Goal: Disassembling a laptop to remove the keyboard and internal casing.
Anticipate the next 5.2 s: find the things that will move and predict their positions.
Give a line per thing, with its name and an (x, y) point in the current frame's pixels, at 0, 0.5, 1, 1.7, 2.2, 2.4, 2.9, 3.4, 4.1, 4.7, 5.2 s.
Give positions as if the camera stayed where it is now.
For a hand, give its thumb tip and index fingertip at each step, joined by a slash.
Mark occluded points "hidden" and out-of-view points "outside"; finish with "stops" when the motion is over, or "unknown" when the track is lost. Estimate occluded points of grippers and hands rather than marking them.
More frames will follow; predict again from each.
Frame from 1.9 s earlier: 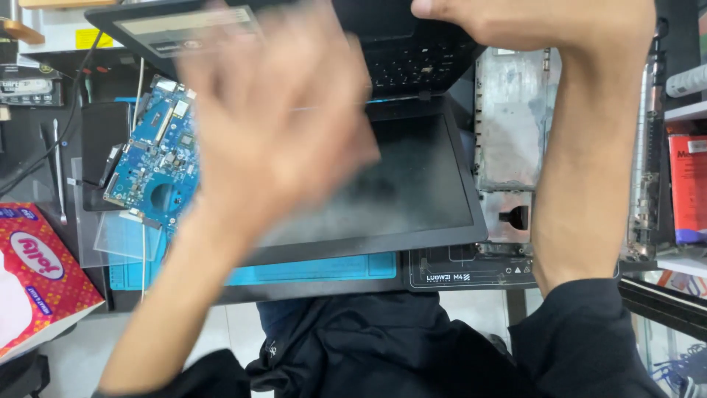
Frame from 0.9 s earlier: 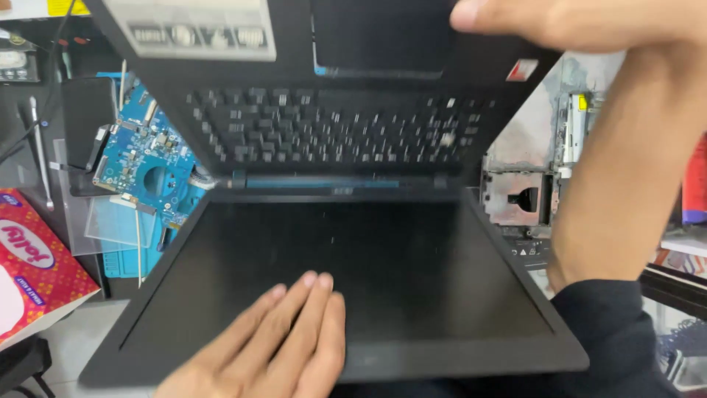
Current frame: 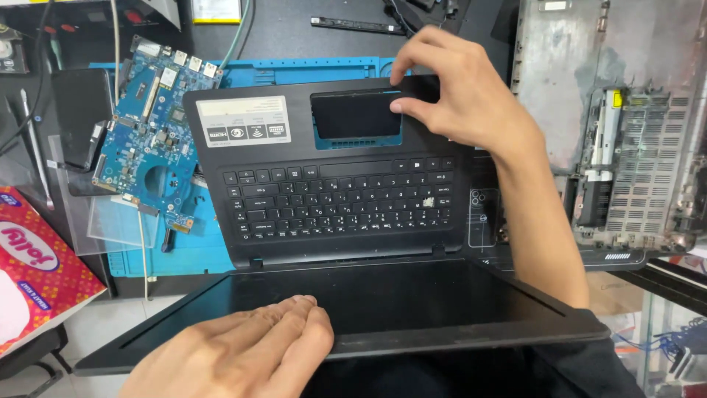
black touchpad module with metal bracket: (356, 114) (354, 117) (363, 123) (353, 126) (356, 133) stops
left hand: (292, 342)/(301, 321) (290, 333)/(298, 307) (295, 331)/(298, 283) (309, 247)/(291, 277) (302, 154)/(301, 115) (298, 139)/(298, 102) (337, 180)/(335, 107) (344, 168)/(338, 112) (340, 169)/(334, 119) stops
right hand: (395, 116)/(394, 77) (391, 115)/(398, 107) (394, 112)/(401, 108) (389, 96)/(386, 90) (388, 105)/(384, 102) (390, 109)/(386, 106) (388, 111)/(393, 104) (400, 131)/(394, 102) (387, 167)/(395, 117) (384, 165)/(386, 125) (380, 165)/(383, 106)

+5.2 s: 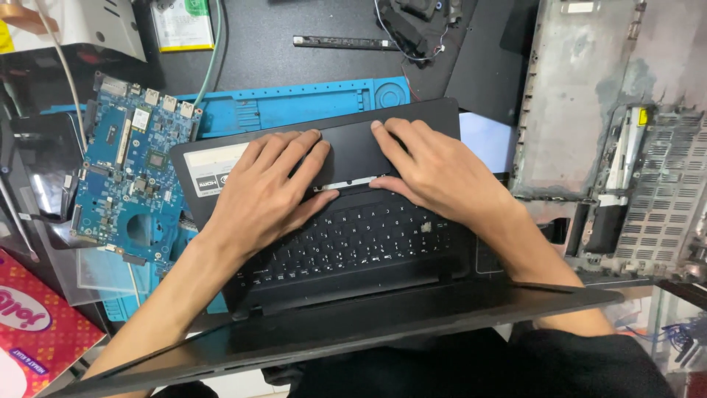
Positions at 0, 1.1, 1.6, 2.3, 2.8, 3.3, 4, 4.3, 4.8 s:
black touchpad module with metal bracket: (348, 154) (350, 153) (354, 157) (332, 152) (333, 154) (333, 150) (335, 154) (336, 159) (339, 162)
left hand: (331, 193)/(322, 145) (317, 191)/(320, 149) (322, 186)/(303, 126) (294, 139)/(293, 134) (298, 137)/(298, 135) (296, 132)/(295, 132) (301, 137)/(300, 136) (301, 142)/(302, 141) (302, 147)/(302, 144)
right hand: (376, 187)/(377, 124) (385, 186)/(370, 110) (388, 192)/(364, 106) (371, 177)/(348, 119) (384, 154)/(362, 122) (384, 159)/(365, 118) (383, 156)/(368, 121) (386, 156)/(369, 123) (387, 157)/(367, 131)

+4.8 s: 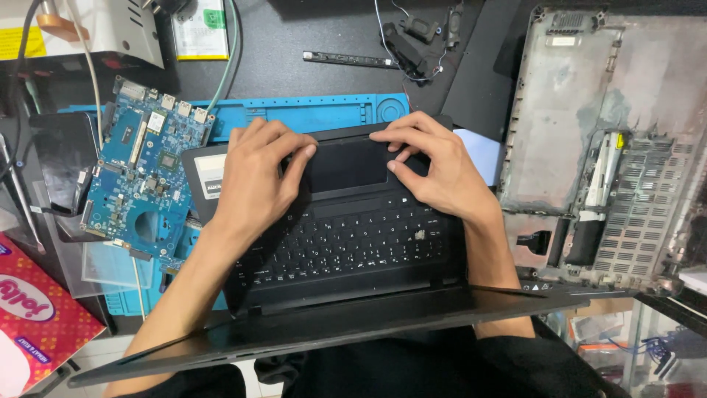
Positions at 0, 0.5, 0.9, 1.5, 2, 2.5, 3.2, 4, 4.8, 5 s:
black touchpad module with metal bracket: (346, 167) (344, 166) (343, 166) (345, 158) (347, 166) (341, 167) (340, 184) (349, 203) stops
left hand: (311, 151)/(311, 148) (309, 158)/(312, 141) (304, 163)/(312, 142) (309, 149)/(303, 143) (331, 200)/(317, 139) (328, 205)/(312, 144) (326, 205)/(309, 166) (320, 192)/(319, 184) (311, 182)/(307, 181) (319, 189)/(316, 187)
right hand: (392, 164)/(374, 138) (389, 167)/(370, 138) (388, 168)/(368, 137) (376, 152)/(381, 139) (378, 145)/(376, 134) (381, 168)/(373, 135) (378, 188)/(376, 152) (365, 196)/(352, 143) (406, 170)/(356, 136) (382, 181)/(351, 142)

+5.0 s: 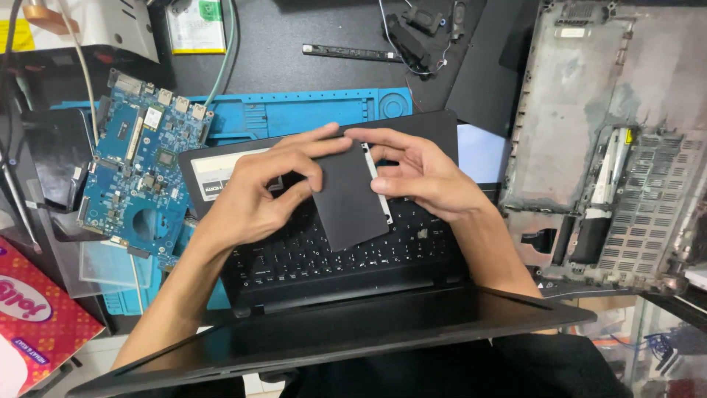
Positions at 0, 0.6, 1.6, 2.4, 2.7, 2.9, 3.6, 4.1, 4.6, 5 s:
black touchpad module with metal bracket: (350, 197) (337, 159) (339, 154) (341, 157) (343, 163) (343, 163) (346, 159) (349, 172) (345, 169) (340, 167)
left hand: (318, 187)/(315, 185) (310, 152)/(322, 125) (318, 140)/(332, 121) (321, 143)/(326, 127) (313, 145)/(318, 137) (313, 142)/(320, 135) (342, 217)/(339, 154) (336, 209)/(330, 157) (329, 205)/(320, 152) (323, 205)/(311, 157)
right hand: (382, 178)/(351, 138) (385, 148)/(374, 120) (390, 151)/(375, 120) (379, 137)/(371, 124) (373, 140)/(365, 128) (373, 139)/(366, 128) (380, 133)/(372, 126) (381, 140)/(378, 135) (382, 142)/(378, 138) (379, 172)/(383, 130)

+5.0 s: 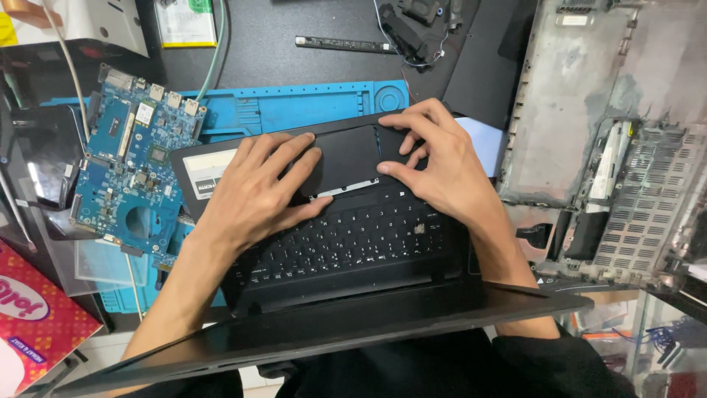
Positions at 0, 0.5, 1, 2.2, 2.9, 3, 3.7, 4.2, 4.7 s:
black touchpad module with metal bracket: (340, 163) (342, 157) (343, 156) (344, 158) (344, 153) (343, 153) (344, 148) stops
left hand: (323, 201)/(311, 152) (323, 200)/(325, 151) (329, 192)/(318, 132) (300, 153)/(275, 138) (292, 150)/(285, 154) (303, 158)/(298, 164) (310, 155)/(302, 160) (308, 142)/(301, 136) (300, 135)/(297, 126)
right hand: (380, 168)/(384, 124) (379, 179)/(378, 126) (360, 188)/(353, 136) (361, 189)/(357, 139) (361, 181)/(377, 171) (362, 181)/(376, 172) (370, 166)/(366, 107) (380, 128)/(365, 117) (374, 127)/(357, 118)

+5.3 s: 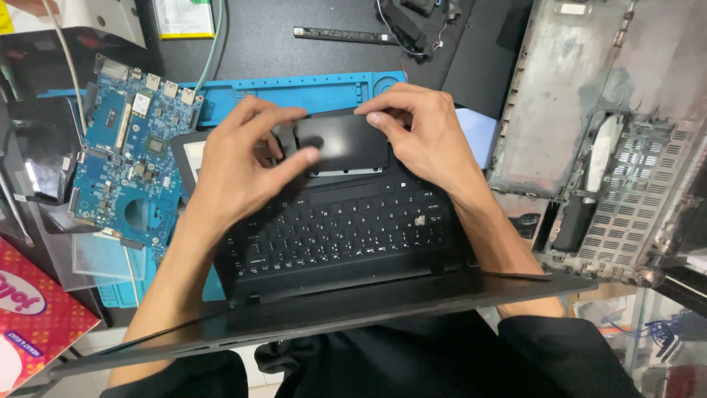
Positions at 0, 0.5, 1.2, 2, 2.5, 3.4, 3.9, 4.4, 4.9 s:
black touchpad module with metal bracket: (342, 144) (335, 144) (335, 141) (337, 136) (329, 135) (333, 147) stops
left hand: (304, 140)/(298, 110) (321, 181)/(308, 114) (321, 172)/(305, 113) (321, 166)/(303, 108) (300, 134)/(291, 116) (299, 104)/(310, 107) (309, 104)/(320, 109) (308, 113)/(323, 119) (313, 108)/(321, 119)
right hand: (371, 116)/(362, 105) (367, 129)/(356, 109) (377, 136)/(363, 112) (383, 148)/(370, 99) (382, 146)/(376, 93) (382, 126)/(387, 103) (382, 121)/(384, 98) (379, 121)/(380, 97) (379, 119)/(379, 97)

